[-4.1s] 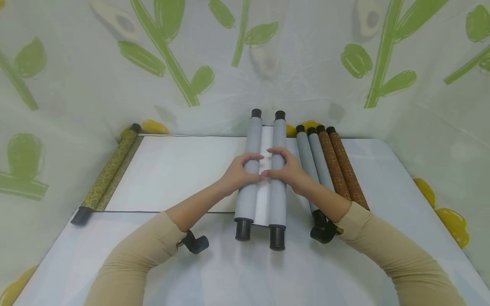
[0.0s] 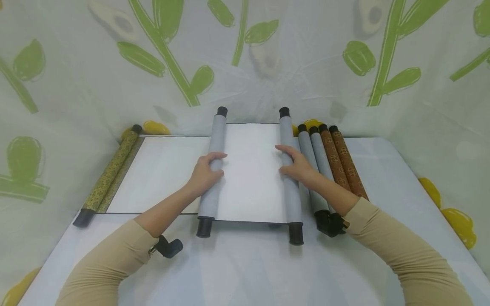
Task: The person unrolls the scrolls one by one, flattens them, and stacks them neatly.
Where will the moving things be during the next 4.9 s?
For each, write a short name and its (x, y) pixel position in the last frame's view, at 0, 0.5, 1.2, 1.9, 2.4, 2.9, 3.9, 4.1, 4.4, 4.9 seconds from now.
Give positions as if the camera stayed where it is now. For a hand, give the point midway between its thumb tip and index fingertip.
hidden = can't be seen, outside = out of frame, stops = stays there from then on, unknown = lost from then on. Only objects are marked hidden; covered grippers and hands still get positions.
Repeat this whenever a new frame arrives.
gray scroll with black end caps: (252, 171) (252, 170) (248, 171) (247, 171) (246, 171) (245, 171) (240, 170) stops
left hand: (221, 164) (220, 164) (211, 164) (203, 162) (200, 163) (196, 162) (185, 160) (187, 161) (180, 159) (179, 161)
right hand: (278, 158) (277, 159) (281, 157) (286, 156) (285, 158) (288, 156) (291, 153) (291, 155) stops

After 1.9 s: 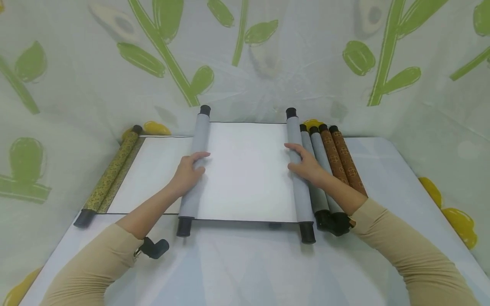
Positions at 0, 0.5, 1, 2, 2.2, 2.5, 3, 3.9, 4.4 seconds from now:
gray scroll with black end caps: (247, 171) (247, 171) (245, 171) (240, 170) (240, 170) (241, 170) (239, 171) (234, 170) (233, 170)
left hand: (203, 162) (200, 163) (196, 163) (186, 160) (187, 161) (181, 159) (180, 161) (171, 160) (163, 159)
right hand: (286, 156) (285, 158) (288, 156) (291, 153) (291, 155) (295, 154) (293, 157) (295, 156) (299, 153)

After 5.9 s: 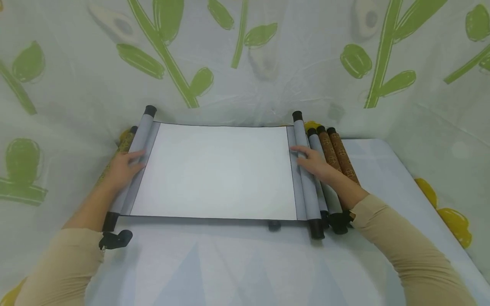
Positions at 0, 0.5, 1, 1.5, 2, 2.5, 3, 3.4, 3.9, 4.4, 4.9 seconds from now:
gray scroll with black end caps: (219, 170) (208, 167) (206, 166) (205, 171) stops
left hand: (142, 156) (132, 153) (131, 152) (131, 160) (132, 167) (129, 168) (133, 159) (145, 155) (157, 156) (182, 161) (204, 161)
right hand: (294, 154) (283, 151) (279, 151) (275, 153) (275, 156) (277, 157) (281, 156) (284, 158) (306, 163) (315, 168) (314, 167)

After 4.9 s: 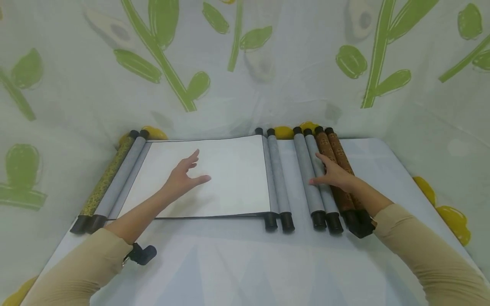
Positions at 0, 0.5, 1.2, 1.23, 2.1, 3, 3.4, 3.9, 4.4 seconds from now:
gray scroll with black end caps: (315, 174) (315, 174) (315, 174) (315, 174) (315, 174) (308, 177) (309, 174) (299, 181) (287, 186)
left hand: (202, 163) (228, 166) (264, 167) (266, 167) (308, 169) (312, 175) (317, 174) (311, 178) (302, 185)

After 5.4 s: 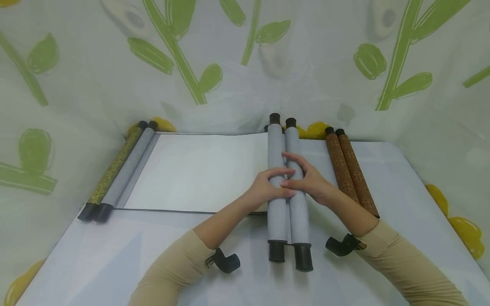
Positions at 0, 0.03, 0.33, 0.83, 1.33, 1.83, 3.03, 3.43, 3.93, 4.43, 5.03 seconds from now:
gray scroll with black end caps: (286, 184) (286, 184) (283, 183) (279, 183) (277, 183) (277, 184) (276, 183) stops
left hand: (293, 181) (293, 181) (287, 179) (280, 176) (275, 177) (269, 176) (264, 173) (269, 173) (263, 170) (260, 170) (255, 170)

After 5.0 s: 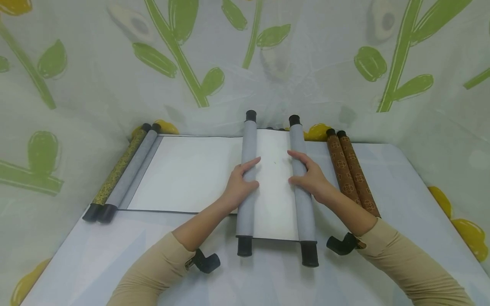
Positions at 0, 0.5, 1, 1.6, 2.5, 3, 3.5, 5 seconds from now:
left hand: (256, 171) (254, 170) (254, 171) (251, 170) (245, 170) (246, 170) (241, 170) (236, 170)
right hand: (289, 166) (292, 165) (290, 166) (291, 166) (296, 164) (294, 165) (299, 164) (303, 164)

